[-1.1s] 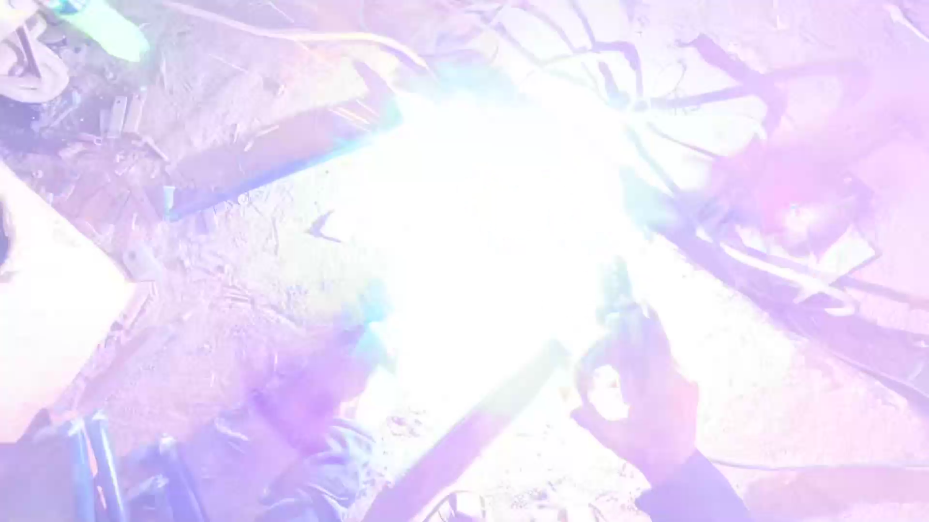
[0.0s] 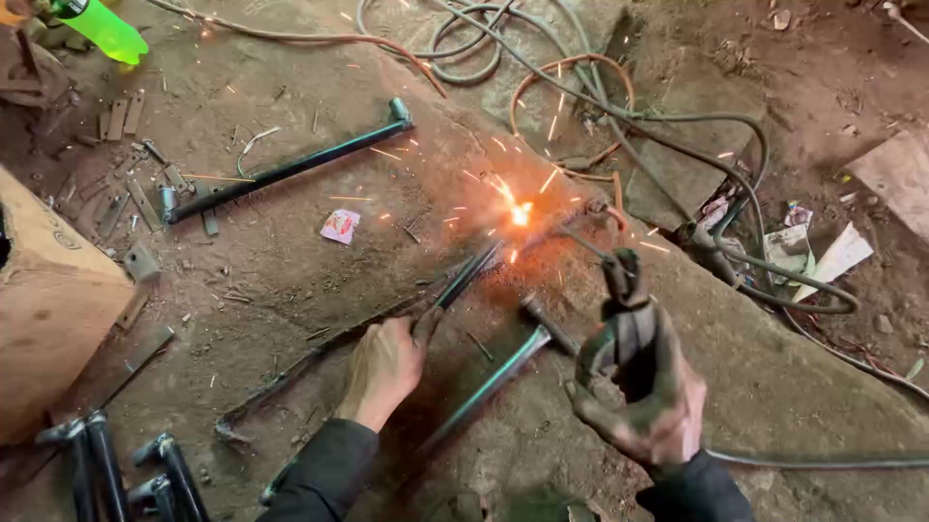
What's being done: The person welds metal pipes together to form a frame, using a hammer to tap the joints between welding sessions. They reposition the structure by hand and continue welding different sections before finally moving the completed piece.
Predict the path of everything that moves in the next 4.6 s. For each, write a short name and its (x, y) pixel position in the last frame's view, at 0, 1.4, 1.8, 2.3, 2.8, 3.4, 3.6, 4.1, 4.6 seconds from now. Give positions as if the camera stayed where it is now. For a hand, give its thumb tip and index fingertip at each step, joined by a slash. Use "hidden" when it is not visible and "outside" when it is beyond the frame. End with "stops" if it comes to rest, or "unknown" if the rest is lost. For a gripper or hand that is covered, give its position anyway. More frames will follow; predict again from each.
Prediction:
black metal pipe with welded end sleeves: (433, 313) (435, 312) (438, 308) (436, 308) (440, 325) (409, 366) (401, 373) (403, 362) (383, 345)
welding electrode holder with rod: (630, 334) (629, 329) (627, 324) (902, 358) (834, 460) outside stops
hammer with metal tube handle: (491, 386) (491, 386) (491, 386) (491, 386) (491, 386) (491, 386) (485, 401) (653, 427) (727, 329)
left hand: (435, 314)/(415, 337) (436, 310)/(419, 334) (437, 310)/(418, 334) (439, 309)/(414, 340) (447, 325)/(432, 338) (418, 371)/(403, 388) (414, 378)/(395, 386) (426, 362)/(403, 365) (408, 345)/(387, 357)
right hand: (583, 383)/(658, 300) (582, 382)/(658, 294) (576, 380)/(652, 287) (809, 391)/(831, 354) (773, 488)/(808, 452) (517, 449)/(511, 395) (469, 413)/(472, 386) (630, 427)/(640, 395) (678, 324)/(682, 313)

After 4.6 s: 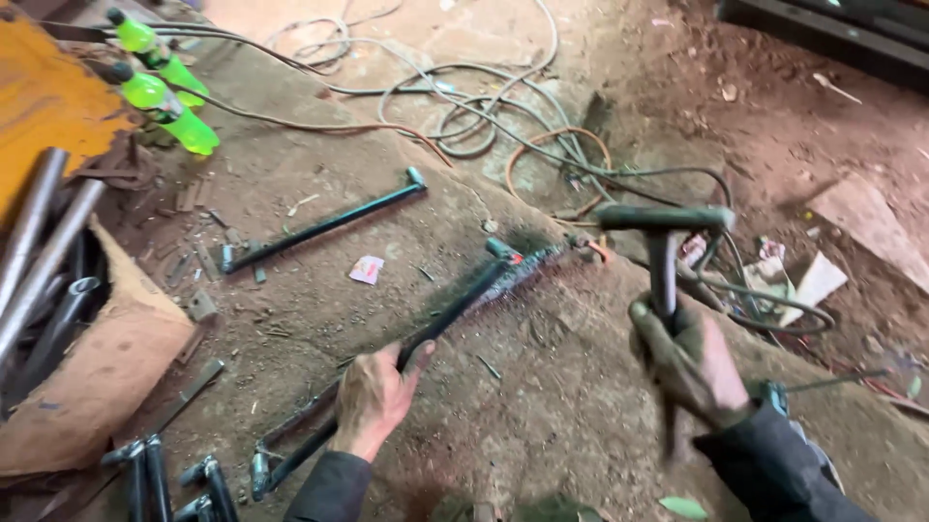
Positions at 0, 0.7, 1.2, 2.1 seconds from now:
hammer with metal tube handle: (665, 302) (577, 334) (574, 325) (768, 312)
left hand: (426, 350)/(408, 369) (431, 336)/(414, 368) (419, 344)/(415, 367) (428, 349)/(407, 388)
right hand: (636, 310)/(643, 305) (577, 319)/(565, 341) (579, 330)/(576, 342) (828, 238)/(764, 258)

